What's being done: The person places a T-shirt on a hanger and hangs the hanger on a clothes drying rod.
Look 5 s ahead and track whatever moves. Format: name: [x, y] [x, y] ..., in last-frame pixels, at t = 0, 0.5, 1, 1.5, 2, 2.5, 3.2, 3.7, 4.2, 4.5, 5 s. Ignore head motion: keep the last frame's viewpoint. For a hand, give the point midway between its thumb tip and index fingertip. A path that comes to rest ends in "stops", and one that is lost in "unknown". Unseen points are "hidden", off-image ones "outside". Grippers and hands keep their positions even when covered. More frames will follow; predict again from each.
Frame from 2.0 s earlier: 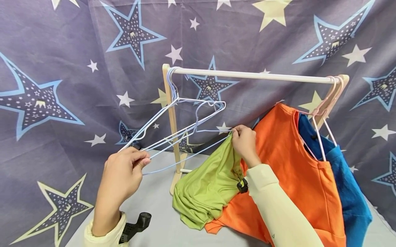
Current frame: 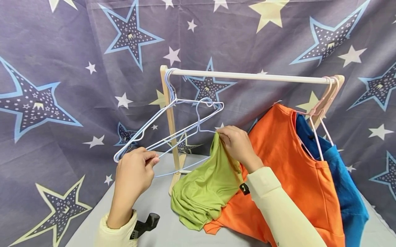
light blue wire hanger: [199, 139] [200, 139] [205, 142] [209, 144] [212, 145] [216, 147] [231, 143] [234, 142] [233, 143] [233, 142] [236, 139]
left hand: [154, 157] [155, 157] [161, 157] [165, 158] [168, 159] [164, 154] [158, 147] [182, 158] [196, 164] [203, 172] [191, 178]
right hand: [213, 132] [213, 134] [214, 137] [214, 139] [213, 141] [219, 145] [233, 142] [235, 141] [234, 142] [234, 142] [239, 141]

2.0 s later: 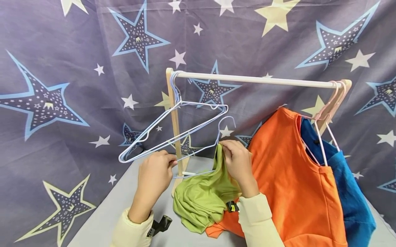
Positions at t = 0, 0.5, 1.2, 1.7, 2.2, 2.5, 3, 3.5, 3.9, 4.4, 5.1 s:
green T-shirt: [207, 193] [207, 194] [210, 194] [211, 194] [211, 194] [213, 194] [214, 191] [213, 190] [211, 188] [207, 184] [202, 182]
light blue wire hanger: [215, 148] [220, 149] [235, 146] [238, 145] [237, 146] [237, 145] [240, 142] [243, 140] [243, 141] [244, 141] [245, 144]
left hand: [172, 160] [168, 155] [162, 148] [186, 159] [199, 167] [206, 175] [194, 180] [196, 173] [191, 169] [180, 164] [167, 158]
right hand: [216, 144] [222, 147] [237, 145] [239, 144] [238, 145] [238, 145] [242, 144] [249, 145] [249, 145] [248, 145] [250, 150]

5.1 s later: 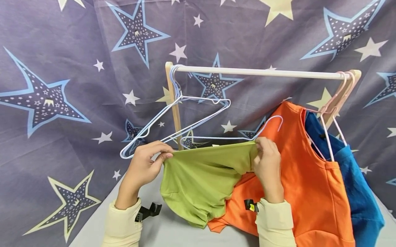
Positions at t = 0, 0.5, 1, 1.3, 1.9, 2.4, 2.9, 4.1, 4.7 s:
green T-shirt: [204, 178] [200, 179] [201, 184] [202, 181] [203, 187] [204, 190] [199, 189] [197, 190] [194, 185]
light blue wire hanger: [247, 139] [244, 144] [235, 145] [238, 142] [233, 143] [226, 144] [211, 148] [198, 151] [187, 147]
left hand: [169, 154] [166, 152] [176, 153] [170, 154] [173, 156] [182, 157] [185, 154] [186, 153] [176, 149]
right hand: [253, 145] [249, 149] [238, 145] [240, 143] [236, 141] [230, 141] [216, 146] [204, 150] [214, 148]

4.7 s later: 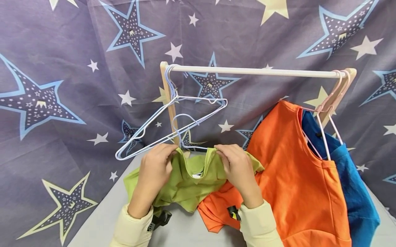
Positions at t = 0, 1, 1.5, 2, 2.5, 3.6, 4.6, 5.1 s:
green T-shirt: [191, 186] [188, 181] [187, 180] [187, 179] [189, 181] [192, 175] stops
light blue wire hanger: [184, 148] [170, 143] [167, 143] [173, 146] [182, 148] [203, 137] [215, 141] [222, 139]
left hand: [172, 149] [159, 146] [156, 146] [162, 148] [170, 149] [163, 149] [169, 151] [165, 152]
right hand: [211, 149] [231, 146] [235, 145] [238, 145] [221, 152] [235, 144] [227, 145] [233, 143]

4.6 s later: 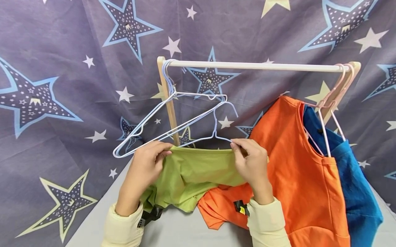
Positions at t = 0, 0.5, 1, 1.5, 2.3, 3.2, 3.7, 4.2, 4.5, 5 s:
light blue wire hanger: [214, 138] [221, 136] [225, 134] [227, 135] [218, 136] [215, 135] [218, 135] [220, 136] [219, 137] [222, 139]
left hand: [168, 148] [163, 149] [155, 149] [151, 152] [163, 152] [160, 148] [163, 149] [165, 149] [166, 150] [169, 154]
right hand: [227, 142] [232, 139] [235, 137] [237, 138] [230, 139] [232, 141] [234, 135] [218, 138] [211, 140] [215, 140]

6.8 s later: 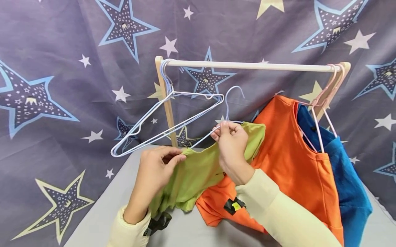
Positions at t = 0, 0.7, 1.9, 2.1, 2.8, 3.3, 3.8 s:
green T-shirt: [198, 170] [205, 175] [238, 176] [245, 174] [271, 171] [276, 171] [275, 178]
light blue wire hanger: [226, 123] [235, 111] [274, 106] [283, 102] [307, 97] [310, 99] [308, 110]
left hand: [180, 154] [179, 151] [170, 144] stops
right hand: [217, 122] [227, 109] [264, 102] [272, 98] [295, 95] [299, 99] [297, 111]

